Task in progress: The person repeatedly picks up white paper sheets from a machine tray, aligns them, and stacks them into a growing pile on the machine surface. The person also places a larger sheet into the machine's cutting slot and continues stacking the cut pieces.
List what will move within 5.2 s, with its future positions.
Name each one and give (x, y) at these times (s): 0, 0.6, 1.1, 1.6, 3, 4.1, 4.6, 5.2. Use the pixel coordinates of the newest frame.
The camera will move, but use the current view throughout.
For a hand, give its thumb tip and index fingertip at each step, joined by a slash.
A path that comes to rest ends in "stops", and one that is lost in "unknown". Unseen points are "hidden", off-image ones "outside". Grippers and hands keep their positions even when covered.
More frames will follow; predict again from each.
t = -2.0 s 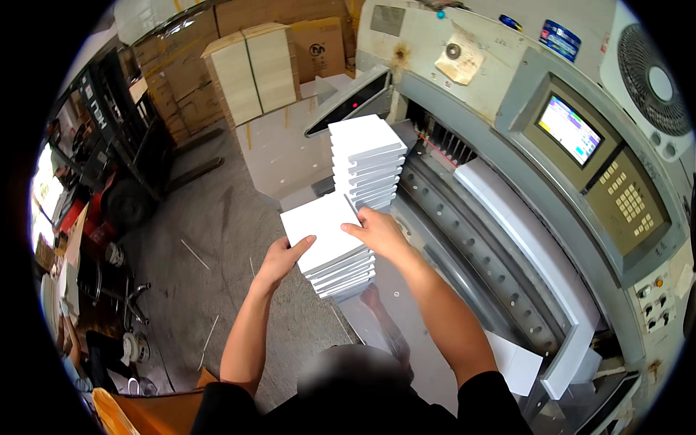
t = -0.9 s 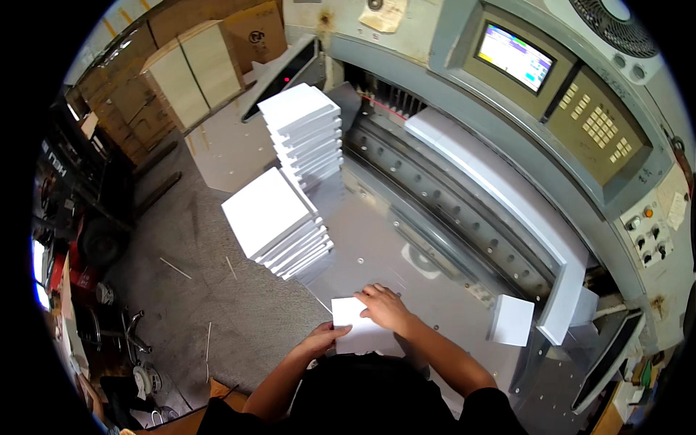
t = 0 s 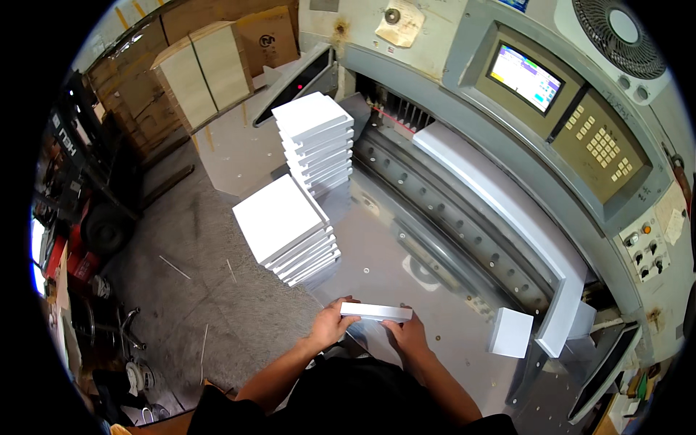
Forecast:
square white paper stack: (376, 312) (283, 201) (284, 205) (285, 207) (285, 207) hidden hidden hidden
square white paper stack: (511, 333) (511, 333) (511, 333) (506, 334) (372, 313) (280, 202) stops
square white paper stack: (555, 334) (555, 334) (555, 334) (555, 334) (555, 334) (555, 334) (555, 334) (531, 346)
square white paper stack: (568, 298) (568, 298) (568, 298) (568, 298) (568, 298) (568, 298) (568, 298) (550, 309)
left hand: (357, 317)/(352, 303) (259, 211)/(259, 224) (259, 219)/(260, 225) (275, 302)/(287, 309) (352, 317)/(343, 307) (260, 210)/(260, 219) (353, 317)/(351, 324) (457, 384)/(447, 378)
right hand: (384, 323)/(395, 311) (310, 196)/(320, 196) (324, 190)/(322, 201) (518, 330)/(527, 332) (377, 323)/(389, 312) (327, 222)/(340, 202) (542, 343)/(553, 338) (535, 321)/(547, 314)

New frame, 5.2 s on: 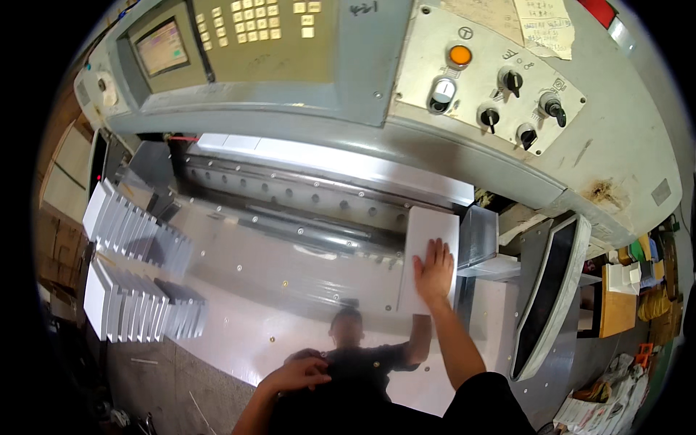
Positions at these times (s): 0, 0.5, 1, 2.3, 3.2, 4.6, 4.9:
square white paper stack: (428, 288) (285, 353) (275, 355) (96, 312) (83, 303) stops
square white paper stack: (433, 234) (261, 294) (270, 295) (270, 295) (270, 295) (221, 334) (120, 316)
left hand: (327, 376)/(324, 368) (262, 369)/(260, 375) (260, 369)/(268, 366) (103, 324)/(107, 325) (113, 364)/(126, 365) (209, 345)/(202, 336) (115, 339)/(112, 324)
right hand: (416, 259)/(432, 242) (256, 331)/(261, 306) (290, 363)/(302, 350) (118, 297)/(120, 284) (199, 253)/(209, 246) (230, 341)/(237, 326) (135, 318)/(134, 294)

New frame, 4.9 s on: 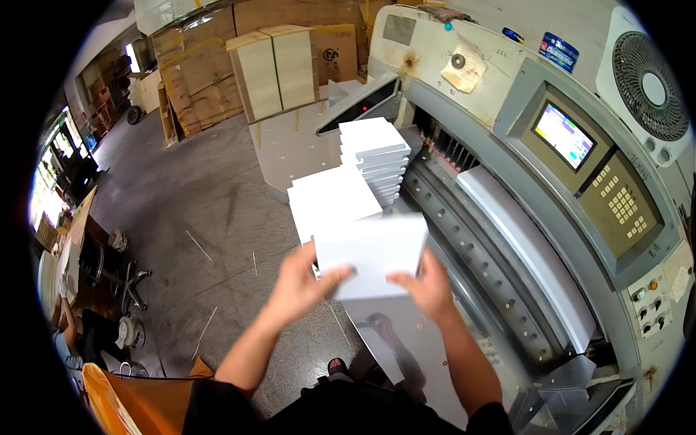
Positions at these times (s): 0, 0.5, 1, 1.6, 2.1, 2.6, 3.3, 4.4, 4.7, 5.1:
square white paper stack: (370, 257) (324, 194) (321, 192) stops
rectangular white paper stack: (567, 298) (567, 298) (567, 298) (567, 298) (561, 308) (555, 309) (537, 338) (497, 356) (481, 355) (497, 347)
left hand: (348, 272)/(338, 250) (307, 189)/(293, 195) (294, 189)/(292, 195) (344, 301)/(346, 299) (546, 314)/(550, 296) (545, 311)/(549, 296) (501, 358)/(513, 341) (468, 321)/(472, 318) (404, 375)/(403, 367) (431, 359)/(426, 348)
right hand: (384, 273)/(395, 252) (339, 185)/(359, 185) (373, 191)/(384, 198) (495, 416)/(494, 416) (572, 344)/(579, 345) (571, 344)/(573, 346) (541, 395)/(543, 396) (428, 374)/(413, 371) (526, 371)/(526, 372) (536, 370)/(535, 370)

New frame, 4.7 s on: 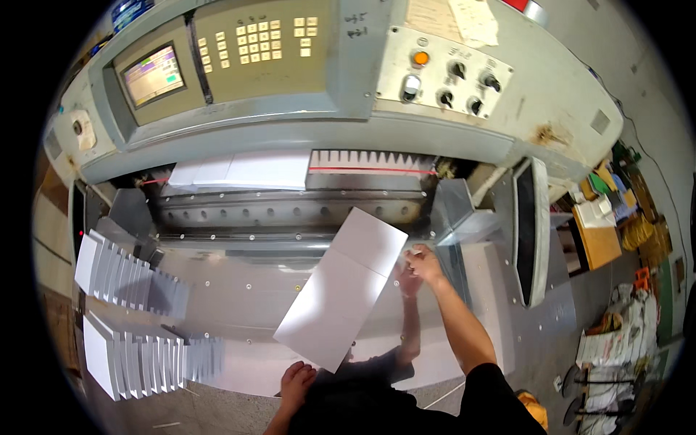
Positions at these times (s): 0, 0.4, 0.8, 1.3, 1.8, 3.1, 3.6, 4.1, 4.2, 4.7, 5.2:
rectangular white paper stack: (341, 289) (345, 269) (372, 228) (376, 225) (385, 196) (357, 186) (364, 184) (371, 183) (372, 168) stops
left hand: (304, 371)/(301, 362) (306, 338)/(296, 331) (304, 251)/(292, 240) (303, 257)/(302, 255) (312, 217)/(310, 216) (304, 175)/(314, 182) (331, 164)/(346, 174) (301, 204)/(308, 205) (268, 210)/(273, 211) (185, 184)/(177, 183) (199, 177)/(185, 177)
right hand: (405, 251)/(409, 249) (417, 238)/(416, 238) (442, 244)/(440, 250) (415, 248)/(407, 257) (412, 215)/(407, 225) (402, 179)/(394, 183) (412, 174)/(400, 171) (431, 182)/(414, 186) (416, 193)/(406, 194) (317, 181)/(324, 174) (308, 174)/(316, 171)

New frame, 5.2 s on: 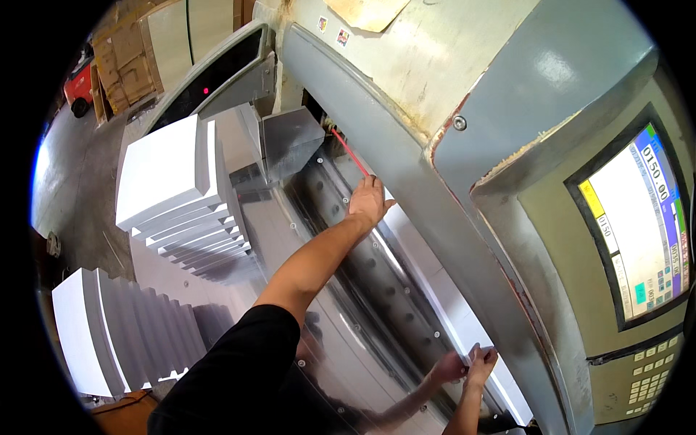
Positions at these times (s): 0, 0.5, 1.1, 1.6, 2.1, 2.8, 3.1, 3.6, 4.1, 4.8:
long white paper stack: (427, 274) (429, 274) (406, 297) (377, 434) outside outside outside (357, 434) (389, 367) (416, 301)
left hand: (390, 203)/(378, 182) (392, 190)/(384, 167) (364, 217)/(350, 194) (359, 350)/(355, 323) (378, 361)/(377, 339) outside outside (248, 413)/(245, 405) (343, 255)/(326, 237) (359, 187)/(346, 172)
right hand: (477, 345)/(483, 347) (480, 345)/(484, 341) (434, 391)/(449, 392) outside outside (463, 366)/(475, 354) (460, 363)/(463, 355) (462, 429)/(462, 430) outside (456, 368)/(460, 375)

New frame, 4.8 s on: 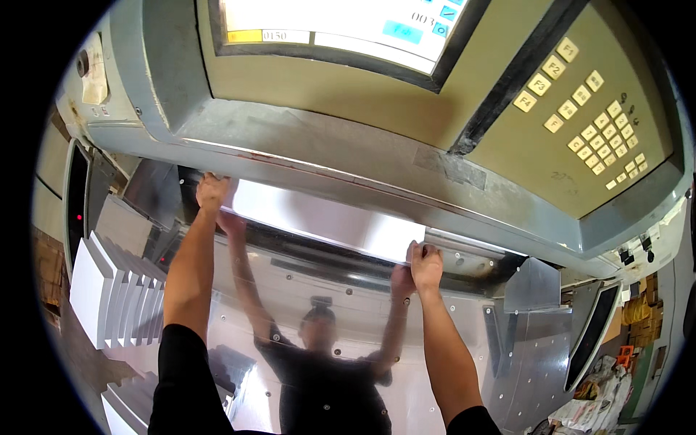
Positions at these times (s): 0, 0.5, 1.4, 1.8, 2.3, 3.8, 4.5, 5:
long white paper stack: (323, 220) (317, 217) (312, 222) (312, 221) (316, 216) (327, 195) (330, 185) (335, 193)
left hand: (223, 175)/(208, 173) (374, 187)/(374, 173) (373, 187)/(373, 175) (367, 187)/(367, 176) (207, 176)/(191, 177) (221, 183)/(222, 188) (236, 173)/(233, 175) (249, 166)/(246, 167)
right hand: (412, 246)/(424, 248) (404, 264)/(417, 263) (406, 262)/(417, 264) (404, 263)/(416, 261) (425, 260)/(425, 259) (415, 231)/(401, 245) (423, 210)/(412, 216) (430, 204)/(419, 211)

